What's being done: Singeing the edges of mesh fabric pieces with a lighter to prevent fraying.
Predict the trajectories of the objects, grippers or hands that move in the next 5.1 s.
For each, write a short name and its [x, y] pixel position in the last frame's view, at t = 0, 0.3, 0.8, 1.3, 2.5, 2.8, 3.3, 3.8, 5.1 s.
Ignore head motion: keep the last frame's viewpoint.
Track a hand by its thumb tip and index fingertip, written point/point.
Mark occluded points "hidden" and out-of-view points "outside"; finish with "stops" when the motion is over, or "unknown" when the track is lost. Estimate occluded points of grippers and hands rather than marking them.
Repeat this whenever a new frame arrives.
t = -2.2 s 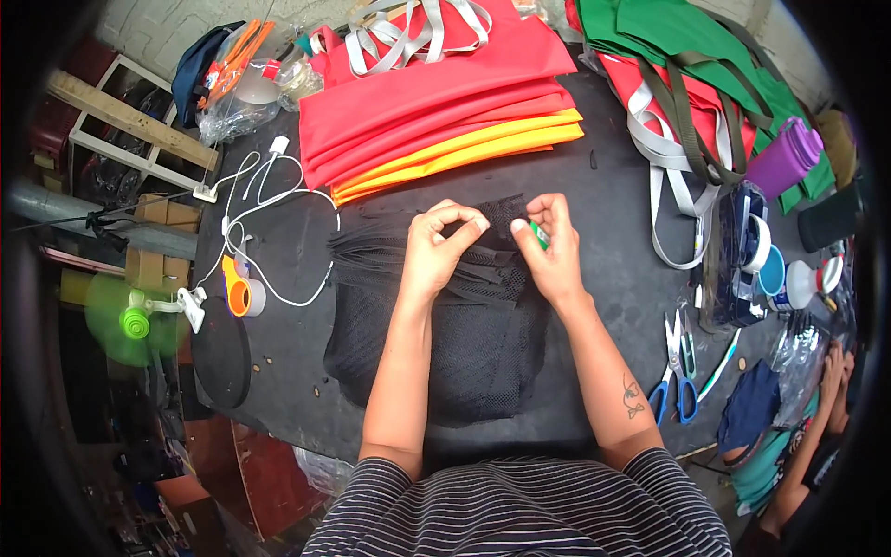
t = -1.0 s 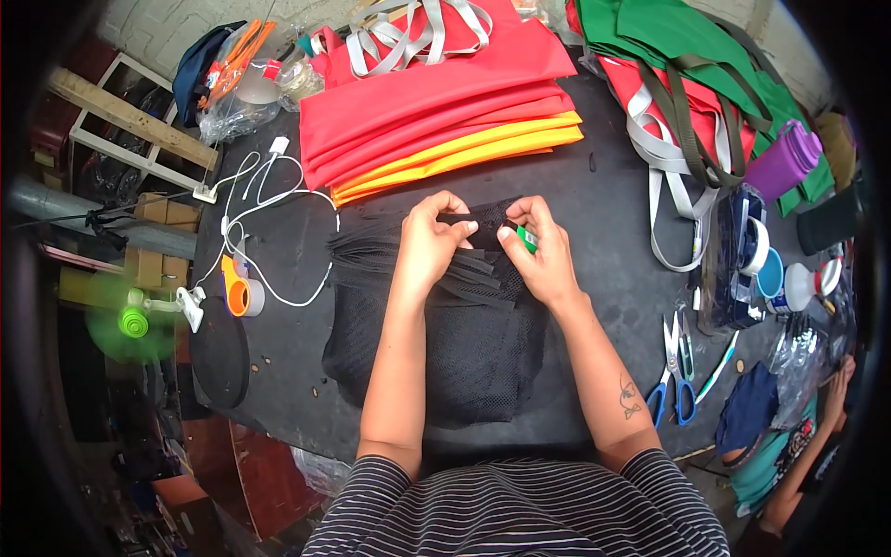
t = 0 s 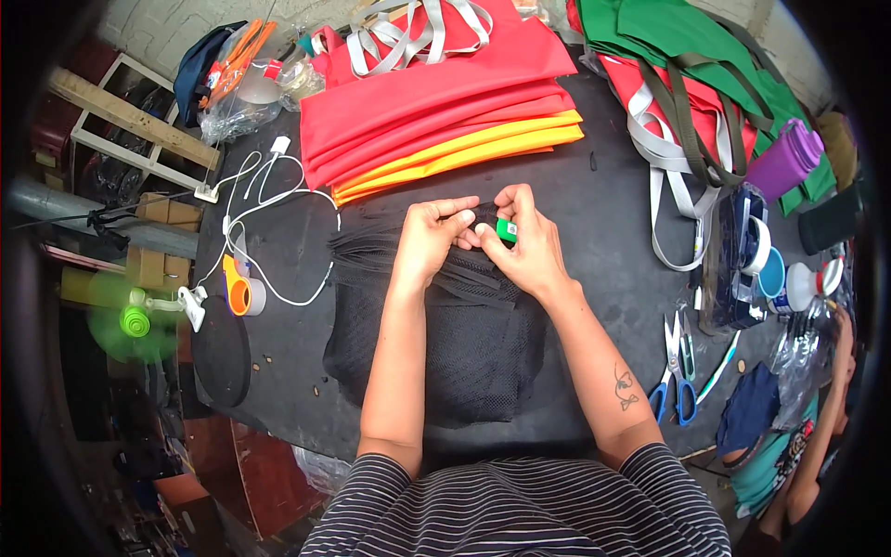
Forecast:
green lighter: [505, 230] [505, 229] [534, 221] [531, 223] [508, 232] [506, 236] [535, 225] [528, 231] [553, 210]
right hand: [482, 230]/[505, 200] [487, 230]/[507, 200] [520, 213]/[536, 199] [523, 221]/[530, 208] [491, 233]/[507, 202] [490, 238]/[507, 206] [514, 215]/[535, 194] [508, 225]/[518, 198] [542, 206]/[557, 202]

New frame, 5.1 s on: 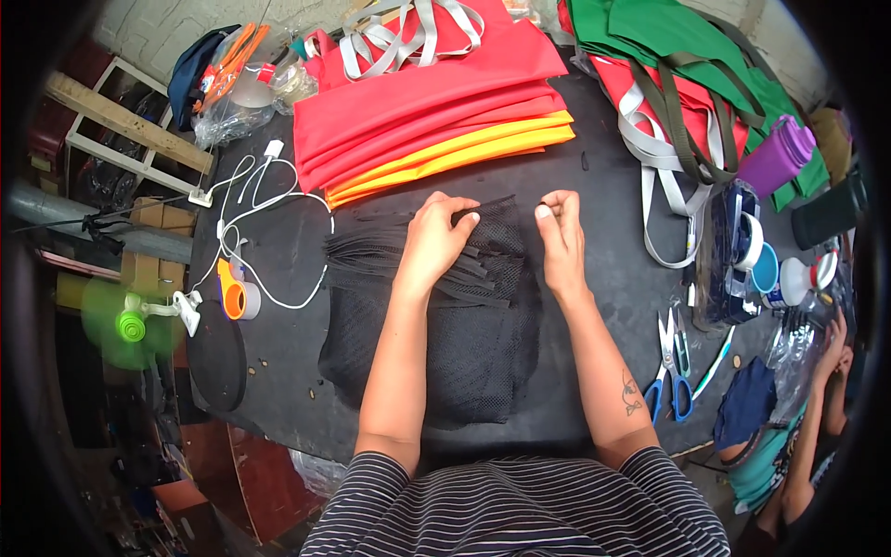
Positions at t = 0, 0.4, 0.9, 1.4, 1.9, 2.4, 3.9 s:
green lighter: [546, 210] [532, 220] [514, 218] [513, 218] [566, 212] [545, 223] hidden
left hand: [474, 216]/[470, 204] [467, 219]/[459, 206] [464, 213]/[459, 209] [473, 211]/[465, 214] [482, 224]/[481, 212] [490, 233]/[479, 220] [478, 208]/[478, 197]
right hand: [535, 206]/[550, 203] [512, 215]/[523, 210] [497, 216]/[517, 191] [489, 211]/[496, 215] [565, 205]/[557, 203] [538, 225]/[542, 224] [551, 200]/[550, 217]

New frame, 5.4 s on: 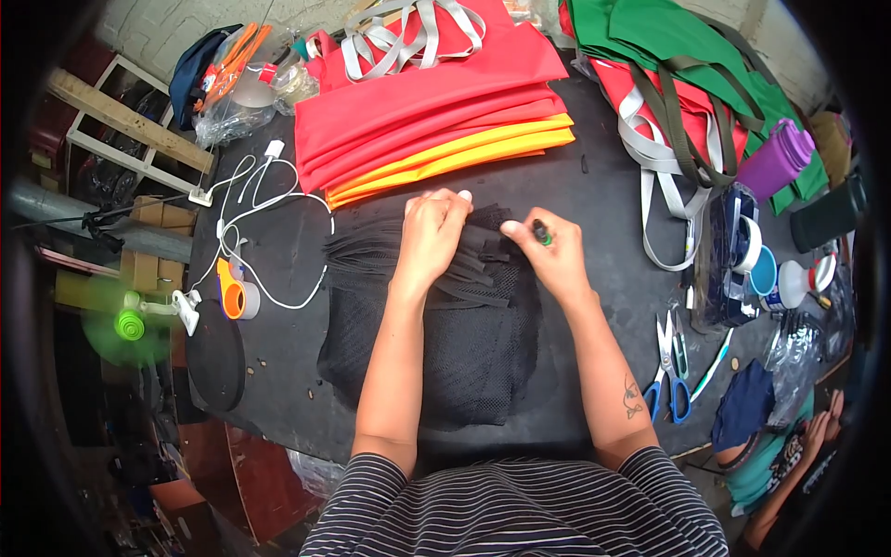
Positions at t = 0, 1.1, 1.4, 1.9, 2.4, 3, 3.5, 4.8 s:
green lighter: [543, 234] [532, 257] [542, 273] [517, 250] [521, 254] [512, 249] [509, 248] [544, 263]
left hand: [468, 204]/[462, 217] [481, 257]/[482, 247] [477, 257]/[476, 245] [477, 237]/[475, 235] [470, 244]/[467, 240] [477, 229]/[472, 231] [481, 227]/[473, 234] [490, 262]/[495, 245]
right hand: [508, 225]/[524, 234] [524, 258]/[529, 253] [522, 266]/[537, 252] [504, 248]/[521, 221] [499, 250]/[520, 229] [494, 244]/[513, 219] [493, 244]/[515, 220] [527, 259]/[540, 251]

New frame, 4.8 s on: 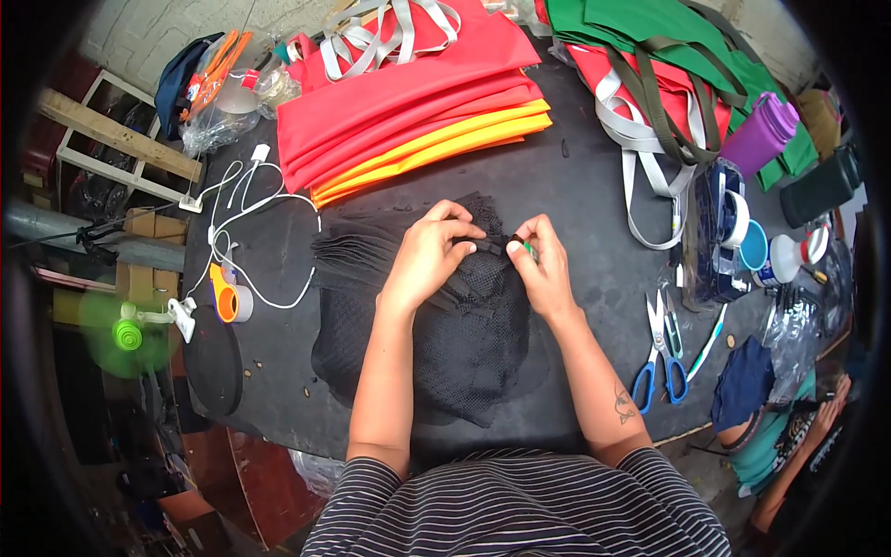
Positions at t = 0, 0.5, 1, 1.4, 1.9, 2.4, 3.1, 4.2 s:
green lighter: [528, 248] [521, 248] [499, 238] [500, 239] [518, 230] [497, 238] [530, 227] [522, 237]
left hand: [473, 249]/[478, 232] [461, 234]/[460, 227] [462, 229]/[460, 217] [466, 229]/[466, 210] [467, 216]/[466, 214] [467, 223]/[471, 209] [463, 218]/[467, 225] [468, 252]/[471, 234]
right hand: [510, 244]/[524, 236] [501, 243]/[520, 230] [483, 239]/[502, 216] [485, 237]/[505, 215] [497, 220]/[517, 207] [482, 234]/[500, 209] [521, 227]/[539, 215] [514, 239]/[526, 223]

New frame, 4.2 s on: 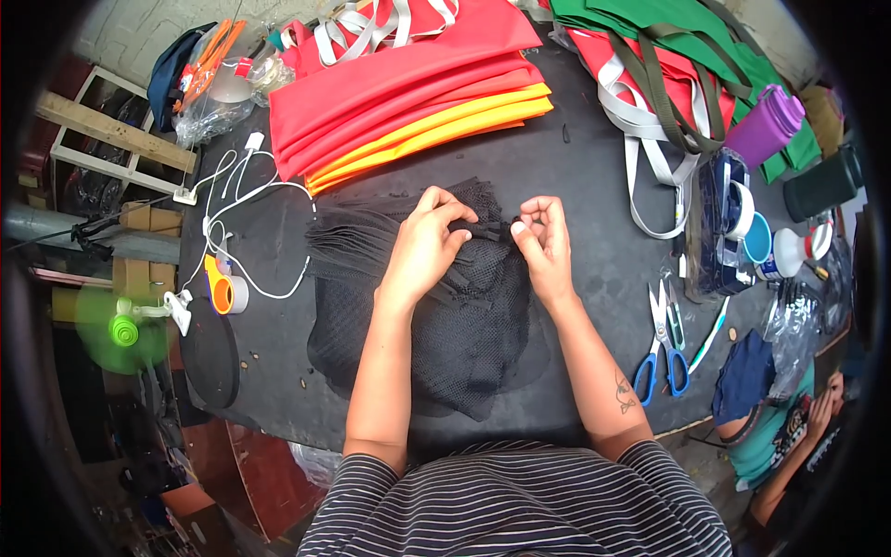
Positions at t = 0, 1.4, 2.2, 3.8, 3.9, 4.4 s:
green lighter: [522, 224] [515, 236] [535, 244] [549, 216] [545, 212] [538, 210]
left hand: [465, 239]/[469, 220] [469, 224]/[468, 218] [477, 232]/[475, 227] [463, 219]/[462, 210] [452, 215]/[452, 210] [465, 232]/[457, 233]
right hand: [513, 226]/[525, 210] [491, 229]/[516, 202] [513, 238]/[535, 212] [534, 212]/[543, 198] [526, 215]/[530, 198] [531, 211]/[535, 217]

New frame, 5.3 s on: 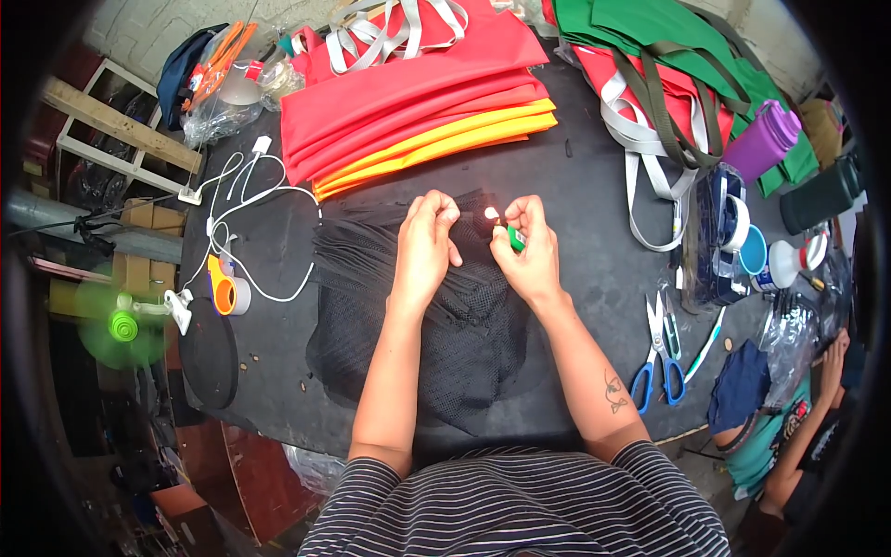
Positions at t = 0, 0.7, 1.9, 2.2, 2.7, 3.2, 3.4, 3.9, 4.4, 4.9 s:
green lighter: [514, 238] [503, 240] [533, 249] [520, 251] [518, 249] [530, 261] [525, 247] [512, 246] [500, 245] [493, 240]
left hand: [452, 210]/[456, 214] [455, 211]/[455, 219] [464, 233]/[464, 229] [463, 230]/[461, 229] [462, 232]/[460, 231] [457, 246]/[453, 232] [459, 252]/[454, 240] [448, 238]/[452, 241] [451, 233]/[449, 233] [450, 232]/[448, 233]
right hand: [497, 231]/[512, 216] [478, 234]/[501, 219] [514, 241]/[533, 235] [505, 248]/[524, 233] [490, 240]/[501, 236] [502, 254]/[518, 248] [502, 241]/[512, 235] [500, 233]/[510, 234] [483, 241]/[503, 228] [468, 239]/[482, 234]

